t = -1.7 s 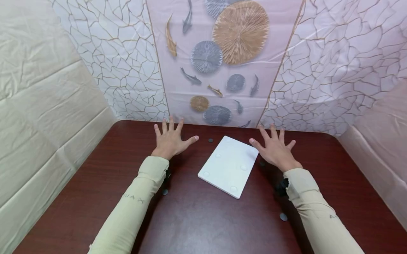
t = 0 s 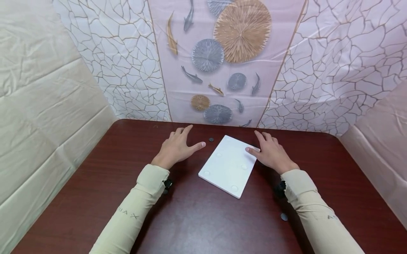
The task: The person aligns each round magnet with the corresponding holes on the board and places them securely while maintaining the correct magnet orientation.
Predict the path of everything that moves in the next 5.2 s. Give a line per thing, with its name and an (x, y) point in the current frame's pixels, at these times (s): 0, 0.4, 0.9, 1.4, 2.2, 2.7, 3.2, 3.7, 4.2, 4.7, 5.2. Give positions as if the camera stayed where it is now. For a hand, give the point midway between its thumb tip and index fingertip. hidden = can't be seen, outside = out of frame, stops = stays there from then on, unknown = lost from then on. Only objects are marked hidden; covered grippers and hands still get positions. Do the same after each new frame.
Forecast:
white rectangular board with holes: (229, 166) (229, 166) (229, 166) (228, 167) (226, 167) (222, 168) (219, 171) stops
left hand: (202, 133) (203, 138) (207, 155) (210, 170) (204, 166) (199, 159) (196, 155) (196, 154) (196, 152) (197, 153) (198, 160)
right hand: (255, 139) (249, 142) (248, 147) (246, 151) (247, 156) (242, 157) (239, 163) (240, 170) (242, 173) stops

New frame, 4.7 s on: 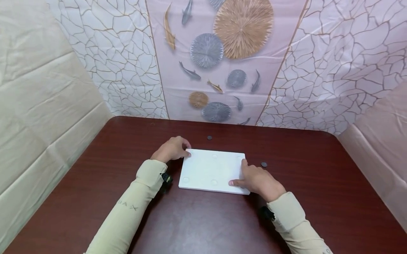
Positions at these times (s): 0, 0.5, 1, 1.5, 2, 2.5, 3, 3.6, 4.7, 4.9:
small dark round magnet: (283, 216) (283, 216) (283, 216) (283, 216) (283, 216) (283, 216) (282, 215) (281, 216) (275, 210) (274, 208)
left hand: (195, 152) (196, 159) (197, 161) (197, 161) (196, 160) (196, 160) stops
right hand: (242, 172) (242, 171) (246, 171) (262, 176) (273, 194) (279, 208) (280, 215) (281, 216) (274, 211) (273, 208)

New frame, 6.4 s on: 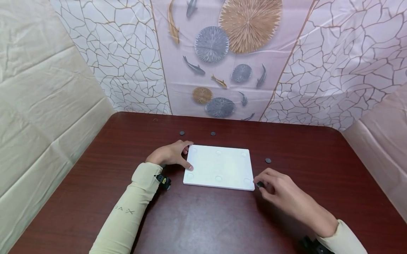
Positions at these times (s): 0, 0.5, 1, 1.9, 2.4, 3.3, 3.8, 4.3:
small dark round magnet: (260, 184) (253, 177) (244, 171) (237, 165) (231, 159) (220, 152) (212, 149) (205, 147)
right hand: (260, 185) (254, 178) (245, 172) (238, 166) (233, 161) (222, 154) (213, 151) (206, 149)

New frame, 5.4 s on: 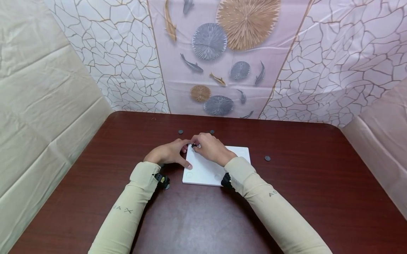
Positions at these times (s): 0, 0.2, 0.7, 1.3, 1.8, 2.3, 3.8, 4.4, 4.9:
right hand: (196, 146) (196, 147) (196, 148) (196, 147) (197, 146) (205, 145) (245, 152) (243, 157) (244, 158)

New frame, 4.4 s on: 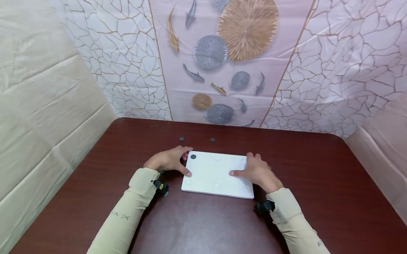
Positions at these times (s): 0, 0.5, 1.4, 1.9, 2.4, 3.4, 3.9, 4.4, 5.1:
small dark round magnet: (166, 194) (166, 194) (166, 194) (166, 194) (166, 194) (166, 191) (166, 191) (168, 187) (176, 177)
left hand: (197, 161) (197, 156) (185, 159) (176, 178) (173, 192) (167, 196) (168, 193) (171, 189) (178, 179)

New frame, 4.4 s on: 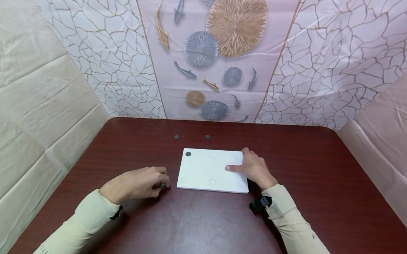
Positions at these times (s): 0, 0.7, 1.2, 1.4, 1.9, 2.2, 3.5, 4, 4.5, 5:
small dark round magnet: (163, 186) (170, 175) (179, 168) (182, 165) (186, 159) (189, 157) (201, 152) (205, 150) (208, 149) (211, 150)
left hand: (166, 187) (172, 177) (178, 171) (181, 168) (190, 161) (194, 159) (207, 154) (211, 150) (213, 150) (216, 151)

